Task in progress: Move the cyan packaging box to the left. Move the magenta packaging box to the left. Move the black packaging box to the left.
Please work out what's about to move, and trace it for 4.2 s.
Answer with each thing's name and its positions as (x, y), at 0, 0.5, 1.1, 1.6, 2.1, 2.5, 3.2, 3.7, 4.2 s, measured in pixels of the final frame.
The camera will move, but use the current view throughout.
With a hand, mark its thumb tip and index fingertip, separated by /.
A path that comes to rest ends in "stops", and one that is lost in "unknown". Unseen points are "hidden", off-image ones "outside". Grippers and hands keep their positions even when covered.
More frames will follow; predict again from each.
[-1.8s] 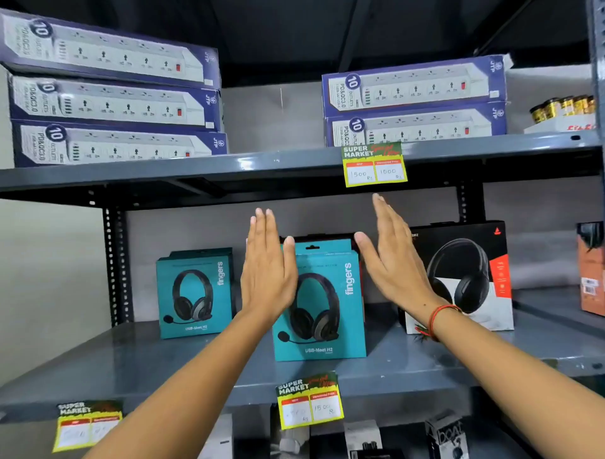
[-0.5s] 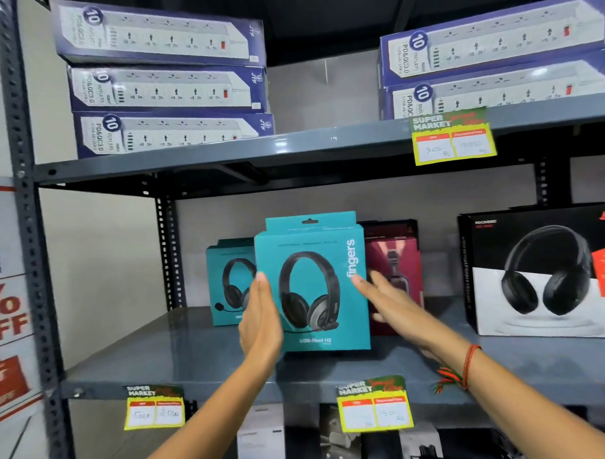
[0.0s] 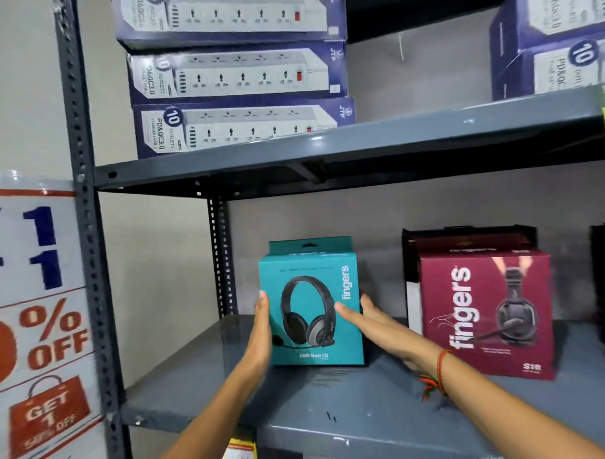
magenta Fingers headset box: (486, 312) (486, 312) (471, 310) (478, 297) (371, 323) (336, 331) (347, 327) stops
black Rockerz headphone box: (599, 282) (599, 282) (599, 282) (599, 282) (599, 282) (599, 282) (599, 282) outside outside
left hand: (268, 286)/(284, 287) (278, 281)/(256, 269) (429, 275)/(405, 276) (436, 264)/(427, 288) (322, 308)/(327, 316) (295, 311)/(274, 296) outside/(600, 258) outside outside/(578, 282)
right hand: (335, 301)/(342, 288) (344, 296)/(365, 273) (522, 291)/(555, 265) (572, 273)/(548, 290) (436, 308)/(419, 299) (398, 315)/(403, 292) outside outside outside

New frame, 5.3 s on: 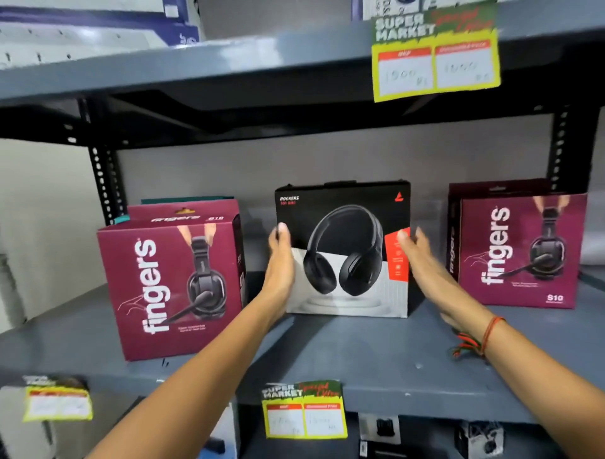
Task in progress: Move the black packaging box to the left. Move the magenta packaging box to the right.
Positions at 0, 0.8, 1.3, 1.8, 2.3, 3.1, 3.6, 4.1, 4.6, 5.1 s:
magenta Fingers headset box: (174, 286) (184, 280) (264, 268) (477, 231) (556, 258) (536, 259) (552, 263) stops
left hand: (294, 212)/(283, 215) (110, 269)/(140, 273) (168, 239)/(222, 275) (417, 225)/(408, 220) (509, 239)/(478, 240) (534, 294)/(485, 257) (557, 306)/(487, 262) (426, 253)/(351, 183) (310, 280)/(280, 246) (316, 285)/(313, 262)
right hand: (404, 221)/(422, 210) (218, 255)/(248, 250) (318, 225)/(321, 225) (599, 204)/(558, 200) outside/(601, 224) (576, 299)/(549, 264) outside/(568, 274) (529, 211)/(593, 129) (372, 264)/(396, 238) (358, 272)/(368, 250)

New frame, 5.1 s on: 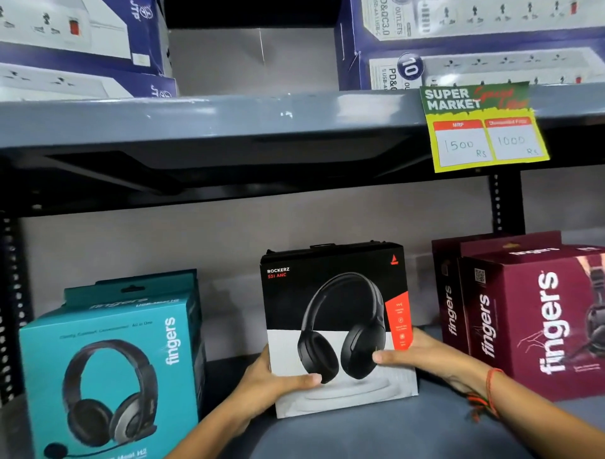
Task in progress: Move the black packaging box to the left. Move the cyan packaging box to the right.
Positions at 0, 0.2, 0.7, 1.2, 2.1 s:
cyan Fingers headset box: (112, 380) (112, 380) (112, 380) (112, 380) (183, 366)
black Rockerz headphone box: (339, 329) (339, 330) (350, 338) (358, 336) (358, 336)
left hand: (322, 387)/(302, 349) (321, 387)/(300, 353) (334, 406)/(305, 357) (130, 388)/outside (84, 455)/(106, 401)
right hand: (370, 360)/(364, 326) (371, 363)/(365, 328) (388, 379)/(390, 317) (178, 398)/(223, 275) (129, 432)/(158, 374)

